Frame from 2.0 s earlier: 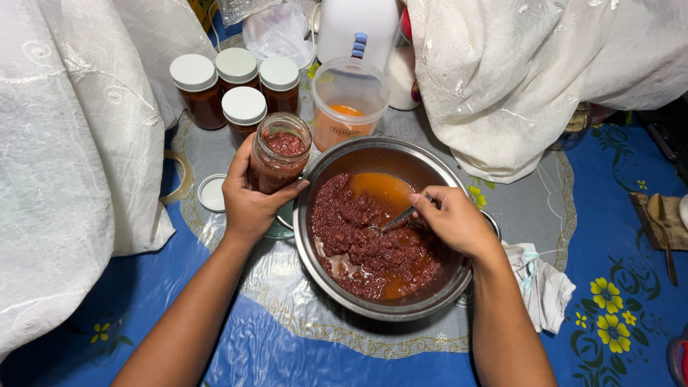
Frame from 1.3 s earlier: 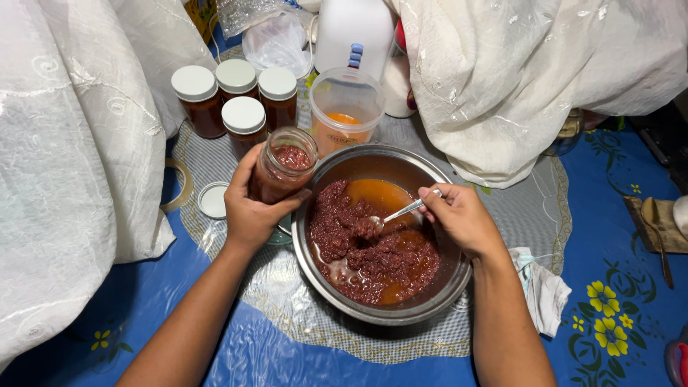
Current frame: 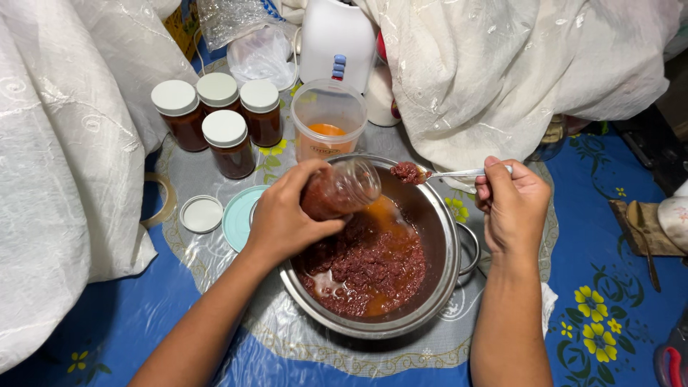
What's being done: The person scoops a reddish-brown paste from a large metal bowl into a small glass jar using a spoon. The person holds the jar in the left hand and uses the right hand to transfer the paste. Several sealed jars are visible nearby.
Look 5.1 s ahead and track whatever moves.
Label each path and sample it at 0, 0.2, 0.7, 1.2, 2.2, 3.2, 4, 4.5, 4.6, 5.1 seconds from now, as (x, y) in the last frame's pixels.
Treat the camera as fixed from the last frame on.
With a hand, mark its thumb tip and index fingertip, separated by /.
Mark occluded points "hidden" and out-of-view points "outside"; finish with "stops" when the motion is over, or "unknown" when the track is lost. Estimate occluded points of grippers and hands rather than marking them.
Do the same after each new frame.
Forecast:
open glass jar of paste: (340, 190) (346, 196) (346, 197) (343, 199) (331, 186) (328, 181) stops
metal spoon: (451, 173) (456, 172) (430, 184) (401, 184) (388, 176) (381, 173) (381, 169) (378, 171) stops
left hand: (340, 223)/(325, 166) (341, 230)/(332, 173) (344, 231)/(333, 174) (345, 231)/(330, 176) (348, 219)/(316, 167) (348, 211)/(313, 164) stops
right hand: (491, 158)/(486, 174) (496, 157)/(490, 173) (466, 168)/(461, 182) (425, 188)/(426, 193) (417, 185)/(415, 180) (414, 182)/(410, 183) (411, 180)/(407, 181) (404, 185)/(402, 183) stops

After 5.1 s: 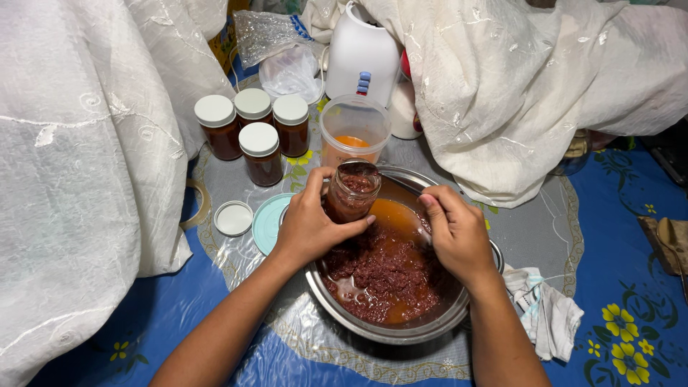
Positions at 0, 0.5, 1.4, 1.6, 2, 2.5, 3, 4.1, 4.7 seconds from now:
open glass jar of paste: (353, 191) (353, 192) (353, 192) (352, 192) (353, 192) (343, 182) (313, 166) (313, 168) (316, 171)
metal spoon: (399, 183) (400, 179) (404, 178) (400, 184) (398, 185) (435, 172) (410, 202) (399, 217) (401, 223)
left hand: (371, 221)/(339, 176) (371, 221)/(337, 176) (371, 221)/(338, 176) (370, 221)/(338, 176) (371, 222)/(337, 175) (362, 212)/(327, 165) (335, 193)/(300, 146) (333, 196)/(307, 154) (336, 199)/(310, 156)
right hand: (425, 198)/(421, 198) (428, 197)/(424, 199) (428, 195)/(423, 203) (425, 197)/(422, 203) (423, 199)/(420, 206) (476, 182)/(465, 191) (432, 196)/(431, 201) (419, 207)/(417, 219) (419, 211)/(418, 225)

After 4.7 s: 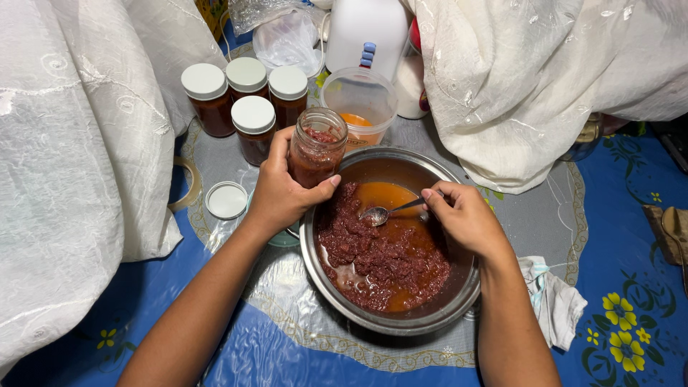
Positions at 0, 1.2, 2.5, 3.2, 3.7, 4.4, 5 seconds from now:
open glass jar of paste: (317, 148) (319, 148) (323, 150) (331, 157) stops
metal spoon: (404, 206) (398, 218) (395, 213) (440, 169) (445, 147) (406, 135) (395, 139)
right hand: (424, 194)/(421, 209) (419, 204)/(419, 224) (424, 201)/(421, 218) (482, 165)/(475, 178) (497, 142)/(490, 163) (454, 123)/(446, 138) (423, 136)/(417, 154)

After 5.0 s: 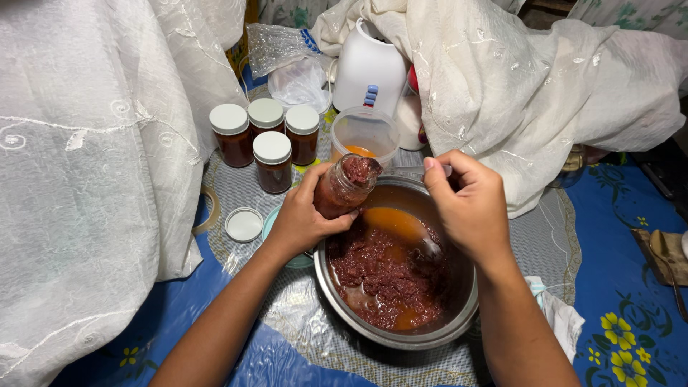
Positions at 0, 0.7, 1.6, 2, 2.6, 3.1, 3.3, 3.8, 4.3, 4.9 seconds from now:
metal spoon: (402, 168) (401, 169) (391, 174) (387, 176) (406, 162) (403, 166) (398, 170) (404, 166) (441, 178) (416, 210)
right hand: (427, 165)/(422, 180) (434, 176)/(434, 173) (417, 169)/(421, 165) (415, 177)/(418, 174) (441, 166)/(444, 169) (440, 171)/(440, 173) (429, 174)/(431, 175) (445, 170)/(442, 175) (486, 175)/(473, 189) (444, 198)/(440, 211)

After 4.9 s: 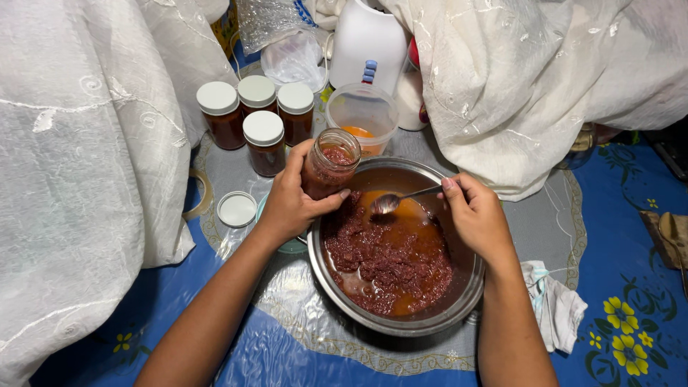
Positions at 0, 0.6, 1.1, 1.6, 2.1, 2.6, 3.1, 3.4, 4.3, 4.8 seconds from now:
metal spoon: (414, 193) (434, 231) (421, 232) (418, 237) (414, 236) (405, 242) (403, 238) (406, 233) (432, 211) (450, 195)
right hand: (444, 180)/(439, 194) (455, 207)/(466, 219) (438, 211)/(441, 222) (436, 213)/(438, 227) (429, 215)/(434, 231) (421, 216)/(425, 236) (423, 212)/(428, 233) (429, 208)/(431, 229) (463, 190)/(457, 204) (491, 174)/(483, 187)

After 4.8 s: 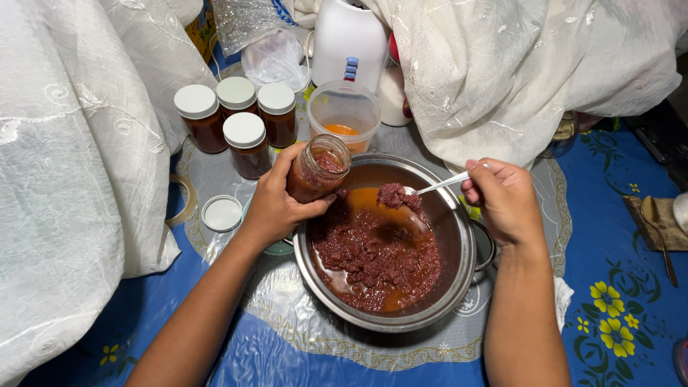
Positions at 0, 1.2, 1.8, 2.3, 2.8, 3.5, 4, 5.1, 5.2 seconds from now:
metal spoon: (432, 188) (393, 136) (364, 128) (368, 116) (374, 127) (365, 139) (351, 167) (358, 151) (356, 154)
right hand: (471, 165)/(464, 179) (419, 92)/(425, 118) (370, 82)/(391, 108) (377, 78)/(397, 100) (413, 122)/(414, 120) (412, 141)/(404, 140) (381, 177)/(378, 167) (404, 153)/(399, 151) (412, 160)/(398, 154)

